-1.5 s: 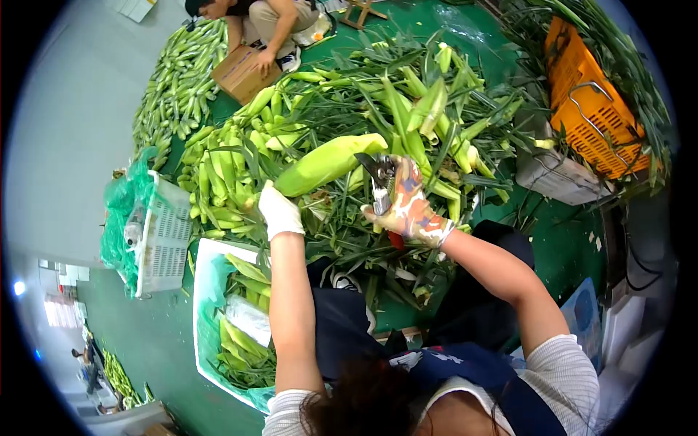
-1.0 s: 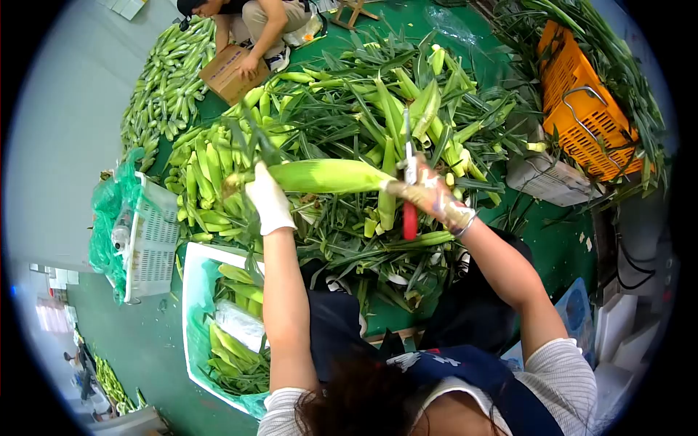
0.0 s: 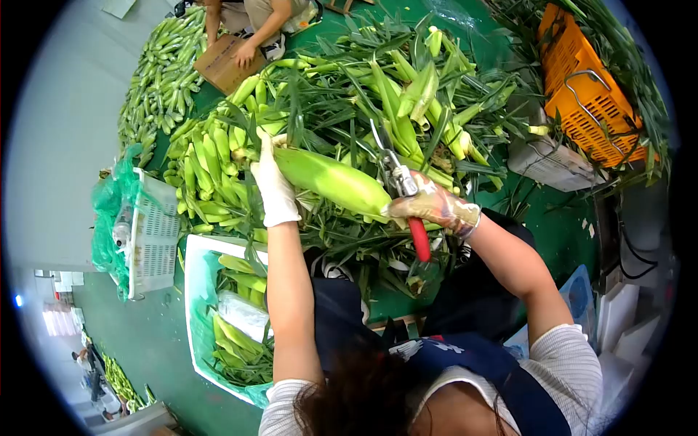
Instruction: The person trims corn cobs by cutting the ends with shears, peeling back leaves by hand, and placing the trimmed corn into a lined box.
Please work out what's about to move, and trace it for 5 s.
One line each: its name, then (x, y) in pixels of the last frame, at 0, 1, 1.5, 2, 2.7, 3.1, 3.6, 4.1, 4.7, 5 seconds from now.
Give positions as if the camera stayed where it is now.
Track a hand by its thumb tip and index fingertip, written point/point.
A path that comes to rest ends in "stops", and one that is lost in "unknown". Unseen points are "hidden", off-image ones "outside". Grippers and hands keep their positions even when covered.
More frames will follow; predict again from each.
red-handled shears: (404, 183) (430, 146) (385, 194) (412, 207) (388, 193) (368, 200) (348, 242) (370, 192) (395, 181) (434, 178)
ear of corn: (327, 181) (278, 175) (341, 175) (337, 222) (256, 134) hidden hidden hidden hidden hidden
ear of corn: hidden hidden hidden hidden (233, 278) (254, 284) (163, 283) (283, 159) (336, 150) (304, 159)
left hand: (265, 134)/(280, 138) (207, 165)/(229, 165) (357, 158)/(352, 156) (354, 223)/(361, 207) (220, 131)/(228, 127) (237, 275)/(240, 279) (149, 274)/(161, 278) (214, 171)/(231, 170) (271, 150)/(284, 150) (240, 140)/(259, 144)
right hand: (388, 215)/(384, 194) (432, 155)/(445, 146) (365, 220)/(374, 188) (407, 229)/(401, 201) (374, 217)/(377, 197) (361, 223)/(361, 209) (342, 266)/(337, 220) (347, 210)/(371, 166) (385, 200)/(403, 169) (415, 199)/(418, 180)

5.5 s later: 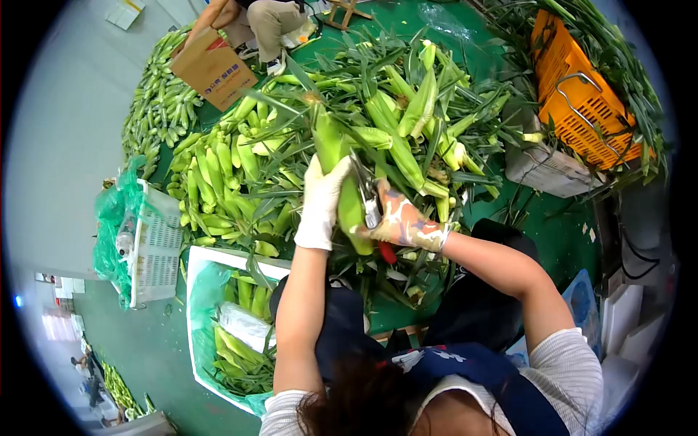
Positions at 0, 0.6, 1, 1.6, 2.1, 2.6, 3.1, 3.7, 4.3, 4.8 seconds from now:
red-handled shears: (371, 211) (411, 198) (417, 194) (412, 155) (390, 173) (382, 170) (311, 185) (389, 158) (401, 154) (472, 109)
ear of corn: (341, 180) (338, 225) (334, 226) (278, 195) (228, 141) (213, 157) (233, 159) (365, 183) (362, 192) (270, 188)
left hand: (348, 158)/(341, 148) (348, 216)/(360, 207) (344, 230)/(353, 215) (284, 175)/(280, 172) (213, 151)/(222, 151) (208, 161)/(223, 163) (234, 160)/(238, 193) (377, 197)/(361, 181) (364, 193)/(357, 178) (215, 194)/(228, 185)
right hand: (357, 233)/(376, 191) (407, 227)/(383, 174) (411, 221)/(405, 215) (390, 171)/(397, 169) (374, 192)/(384, 166) (368, 188)/(375, 159) (292, 213)/(299, 158) (372, 176)/(394, 143) (373, 174)/(380, 153) (459, 104)/(451, 105)

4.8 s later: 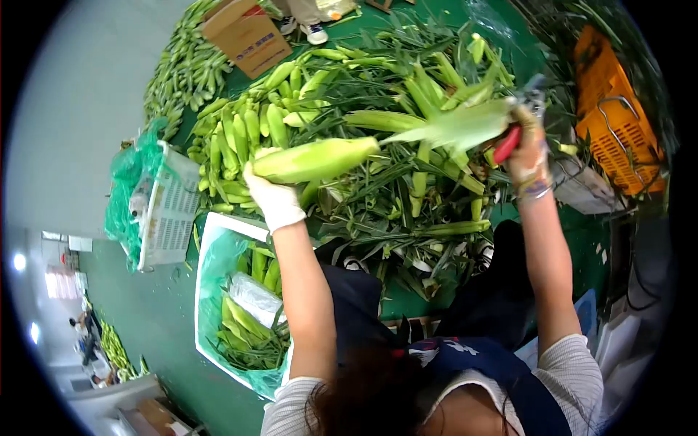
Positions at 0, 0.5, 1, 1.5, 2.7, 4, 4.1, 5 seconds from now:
red-handled shears: (526, 112) (398, 182) (409, 197) (321, 180) (288, 162) (445, 236) (441, 231) (441, 273)
ear of corn: (314, 161) (336, 178) (350, 184) (282, 185) hidden hidden hidden hidden
plastic-wrapped ice bottle: (256, 300) (256, 300) (256, 300) (256, 300) (256, 300) (206, 326) (192, 311) hidden
left hand: (247, 161)/(262, 153) (270, 137)/(297, 139) (287, 122)/(309, 142) (270, 176)/(243, 165) (239, 307)/(233, 306) (177, 326)/(177, 334) (147, 295)/(153, 304) (239, 313)/(229, 311)
right hand: (515, 104)/(506, 104) (379, 215)/(390, 171) (387, 228)/(396, 187) (308, 207)/(312, 185) (275, 161)/(281, 156) (432, 238)/(437, 221) (427, 234)/(433, 216) (427, 276)/(429, 257)

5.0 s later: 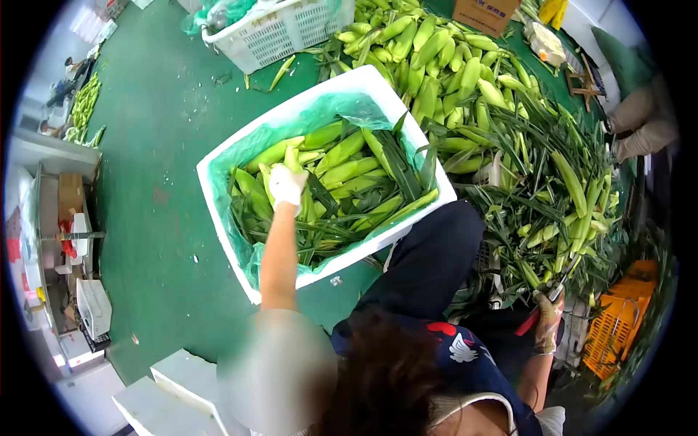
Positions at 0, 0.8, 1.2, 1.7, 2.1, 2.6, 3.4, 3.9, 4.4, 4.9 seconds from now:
red-handled shears: (548, 300) (586, 269) (585, 268) (589, 278) (590, 260) (600, 263) (582, 259) (629, 244) (617, 229) (637, 258)
ear of corn: (293, 169) (589, 174) (585, 227) (578, 212) (596, 214) (561, 203) (560, 196) (544, 187) (549, 180) (514, 132)
left hand: (295, 173)/(285, 162) (588, 196)/(596, 177) (585, 252)/(591, 227) (574, 230)/(581, 212) (593, 209)/(605, 185) (568, 161)/(564, 165) (587, 155)/(590, 169) (566, 135)/(567, 138) (568, 141)/(563, 131) (518, 80)/(524, 86)
right hand: (539, 295)/(547, 285) (575, 274)/(592, 261) (577, 273)/(592, 258) (585, 273)/(590, 271) (585, 260)/(596, 255) (590, 249)/(601, 251) (567, 264)/(583, 247) (630, 230)/(632, 237) (614, 213)/(614, 215) (637, 244)/(635, 248)

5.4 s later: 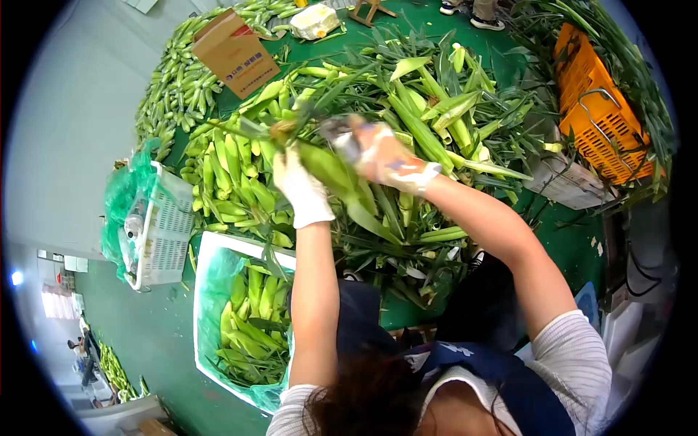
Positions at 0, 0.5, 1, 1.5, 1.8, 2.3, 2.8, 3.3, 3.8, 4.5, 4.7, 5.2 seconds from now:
red-handled shears: (344, 140) (394, 152) (416, 185) (438, 195) (440, 190) (449, 156) (421, 175) (426, 159) (370, 204) (460, 168) (465, 171) (451, 174)
ear of corn: (330, 174) (321, 166) (378, 158) (378, 193) (353, 193) (296, 175) (242, 139) (231, 131) hidden hidden hidden hidden
ear of corn: hidden hidden hidden hidden hidden hidden (235, 340) (241, 337) (293, 170) (404, 160) (424, 153) (372, 175)
left hand: (289, 144)/(291, 139) (266, 136)/(280, 128) (402, 165)/(381, 149) (376, 215)/(372, 180) (365, 215)/(364, 180) (288, 152)/(298, 151) (239, 148)/(244, 147) (259, 337)/(252, 343) (291, 185)/(283, 161) (384, 161)/(407, 134) (402, 158)/(429, 126) (332, 140)/(350, 138)
right hand: (343, 146)/(353, 136) (374, 175)/(393, 132) (397, 208)/(403, 185) (431, 220)/(429, 197) (430, 220)/(426, 203) (430, 170)/(433, 167) (401, 192)/(408, 176) (412, 169)/(419, 150) (356, 229)/(382, 189) (445, 169)/(438, 175) (444, 188)/(442, 167) (428, 200)/(429, 171)

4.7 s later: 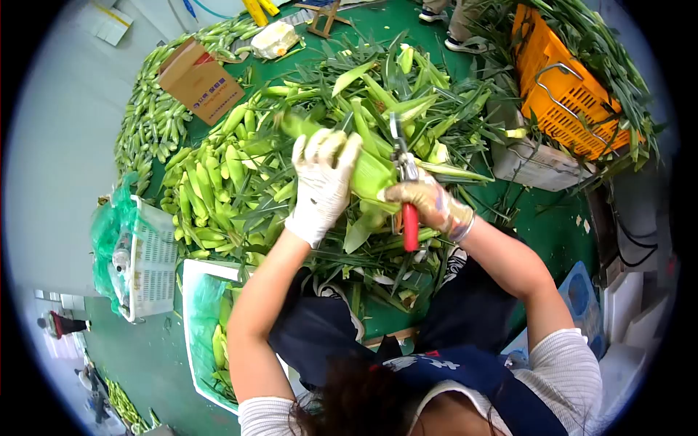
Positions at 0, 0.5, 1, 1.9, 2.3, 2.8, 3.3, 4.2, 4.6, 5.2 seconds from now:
red-handled shears: (407, 174) (394, 179) (365, 219) (369, 190) (360, 136) (395, 97) (402, 96) (370, 165) (348, 212) (355, 187)
ear of corn: (349, 166) (311, 192) (283, 173) (268, 191) (196, 170) hidden hidden hidden hidden hidden
ear of corn: hidden hidden hidden hidden hidden hidden hidden (226, 378) (231, 374) (137, 297)
heap of corn husks and leaves: (371, 163) (371, 163) (371, 163) (371, 163) (365, 178) (374, 156) (379, 166) (393, 148) (364, 198) (367, 177)
left hand: (342, 171)/(357, 137) (276, 163)/(295, 158) (302, 178)/(287, 174) (249, 162)/(266, 163) (173, 172)/(179, 170) (296, 179)/(283, 147) (230, 259)/(218, 249) (233, 383)/(234, 387) (228, 381)/(234, 375) (158, 323)/(154, 310)
right hand: (385, 196)/(383, 174) (373, 209)/(374, 179) (357, 243)/(372, 209) (357, 212)/(372, 173) (365, 149)/(367, 116) (406, 102)/(405, 85) (394, 101)/(409, 92) (394, 213)/(399, 204) (356, 228)/(341, 182) (364, 197)/(364, 173)

